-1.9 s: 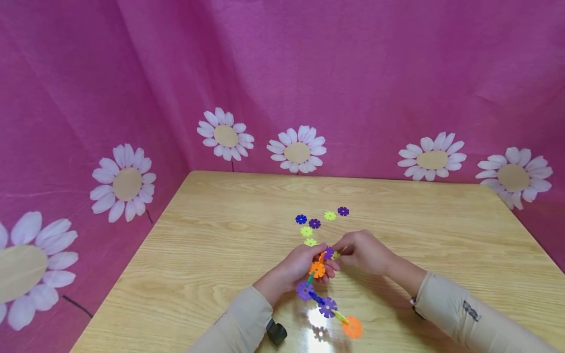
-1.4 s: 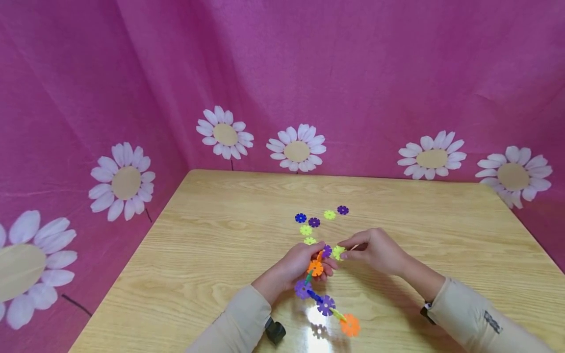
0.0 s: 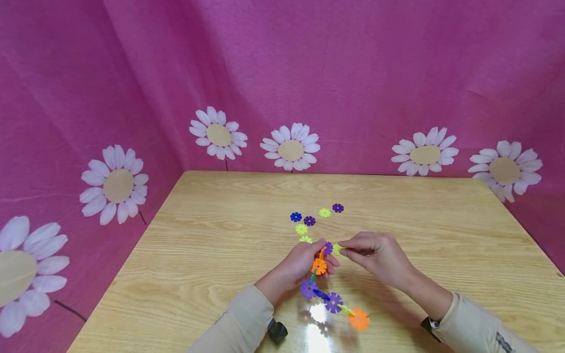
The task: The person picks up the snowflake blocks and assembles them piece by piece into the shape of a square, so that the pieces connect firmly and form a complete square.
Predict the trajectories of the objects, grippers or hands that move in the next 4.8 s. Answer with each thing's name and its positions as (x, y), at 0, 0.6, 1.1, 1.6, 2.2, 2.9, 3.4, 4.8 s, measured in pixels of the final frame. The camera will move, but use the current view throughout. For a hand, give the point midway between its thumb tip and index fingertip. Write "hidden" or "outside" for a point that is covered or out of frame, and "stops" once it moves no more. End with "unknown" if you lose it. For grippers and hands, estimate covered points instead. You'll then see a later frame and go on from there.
multicolored snowflake block assembly: (317, 271) (319, 271) (320, 270) (321, 270) (325, 277) (321, 284) stops
yellow-green snowflake block: (336, 249) (335, 249) (332, 246) (331, 245) (332, 250) (329, 260) stops
right hand: (341, 246) (340, 246) (338, 246) (337, 245) (338, 249) (333, 254) (332, 241) (307, 239)

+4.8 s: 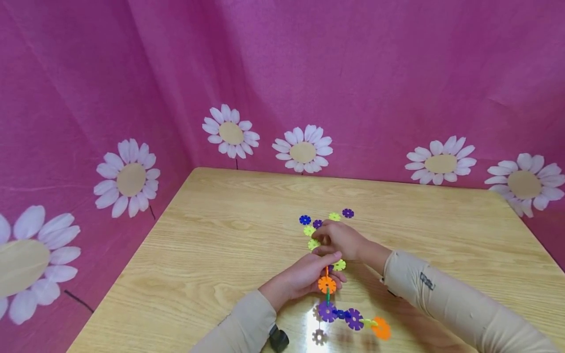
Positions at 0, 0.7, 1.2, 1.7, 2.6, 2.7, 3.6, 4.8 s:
yellow-green snowflake block: (313, 244) (312, 246) (321, 239) (339, 242) (348, 257) stops
right hand: (316, 243) (314, 241) (326, 236) (343, 240) (352, 252) (352, 253) (351, 254) (347, 250)

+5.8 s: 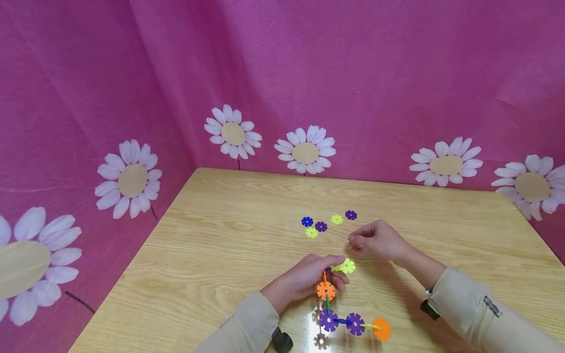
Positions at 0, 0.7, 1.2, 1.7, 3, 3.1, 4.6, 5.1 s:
multicolored snowflake block assembly: (327, 294) (326, 292) (325, 292) (324, 290) (324, 288) (323, 289) (317, 288) (317, 290)
yellow-green snowflake block: (338, 268) (336, 266) (336, 266) (335, 264) (333, 262) (332, 262) (327, 261) (329, 265)
yellow-green snowflake block: (348, 266) (346, 264) (347, 264) (345, 262) (344, 259) (343, 260) (338, 259) (339, 263)
purple snowflake block: (351, 215) (351, 215) (350, 215) (350, 217) (358, 240) (359, 242) (353, 256) (353, 261)
right hand: (349, 237) (355, 218) (351, 215) (353, 216) (361, 236) (362, 238) (357, 253) (356, 258)

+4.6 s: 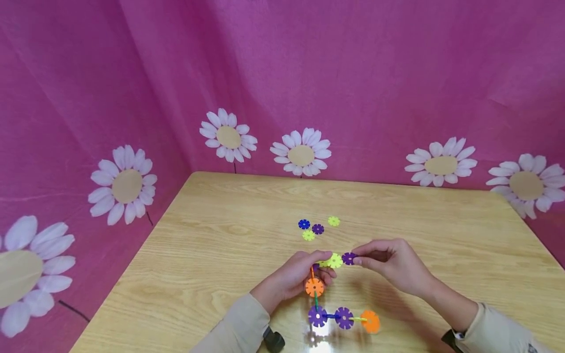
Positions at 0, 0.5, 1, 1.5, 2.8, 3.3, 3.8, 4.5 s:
right hand: (353, 255) (352, 260) (350, 262) (350, 257) (344, 227) (335, 220) stops

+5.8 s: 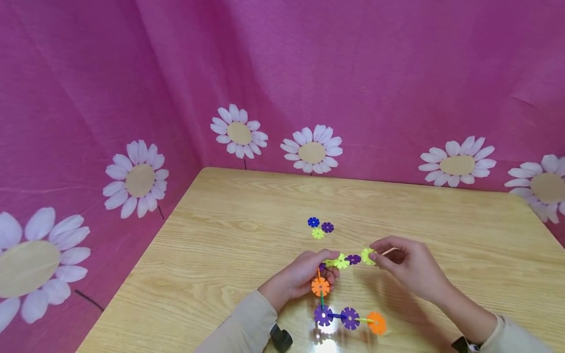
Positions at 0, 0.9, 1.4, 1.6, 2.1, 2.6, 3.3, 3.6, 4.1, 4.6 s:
multicolored snowflake block assembly: (320, 289) (321, 292) (321, 293) (320, 294) (320, 294) (326, 296) (340, 316) (337, 325) (334, 323) (332, 325)
yellow-green snowflake block: (330, 263) (331, 266) (331, 267) (331, 267) (331, 268) (334, 265) (331, 284) (325, 293) (319, 294) (318, 296)
yellow-green snowflake block: (342, 261) (343, 264) (343, 265) (341, 266) (341, 267) (344, 263) (341, 276) (334, 283) (327, 283) (327, 287)
purple snowflake block: (354, 259) (355, 263) (354, 263) (353, 265) (353, 266) (356, 260) (351, 267) (341, 273) (332, 272) (332, 275)
yellow-green snowflake block: (368, 256) (369, 263) (366, 264) (364, 265) (364, 267) (367, 259) (359, 263) (350, 268) (340, 264) (341, 268)
left hand: (342, 259) (343, 263) (343, 264) (342, 263) (342, 265) (346, 257) (350, 266) (354, 270) (344, 268) (344, 268)
right hand: (369, 251) (371, 255) (368, 257) (366, 258) (364, 259) (367, 248) (356, 252) (345, 256) (338, 249) (328, 237)

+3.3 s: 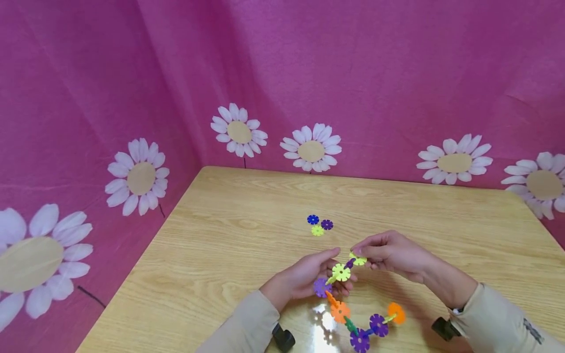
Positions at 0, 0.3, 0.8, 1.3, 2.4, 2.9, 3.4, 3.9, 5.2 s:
multicolored snowflake block assembly: (340, 311) (337, 319) (334, 317) (332, 320) (330, 318) (330, 316) (331, 311) (330, 308) (335, 308)
yellow-green snowflake block: (331, 279) (325, 289) (319, 289) (318, 291) (316, 289) (316, 288) (314, 284) stops
yellow-green snowflake block: (341, 272) (333, 279) (326, 279) (327, 282) (324, 281) (324, 278) (321, 275) stops
purple snowflake block: (350, 263) (340, 269) (332, 268) (332, 271) (329, 269) (329, 267) (326, 263) stops
yellow-green snowflake block: (358, 259) (349, 264) (339, 260) (341, 264) (338, 263) (337, 260) (333, 256) stops
yellow-green snowflake block: (318, 230) (318, 230) (318, 230) (318, 230) (317, 231) (316, 234) (331, 240) (344, 251) (337, 253)
left hand: (350, 262) (353, 266) (344, 264) (344, 264) (340, 263) (340, 261) (337, 257) (336, 255) (332, 254)
right hand: (355, 248) (345, 252) (338, 246) (327, 235) (320, 230) (322, 231) (336, 236) (349, 248) (343, 254)

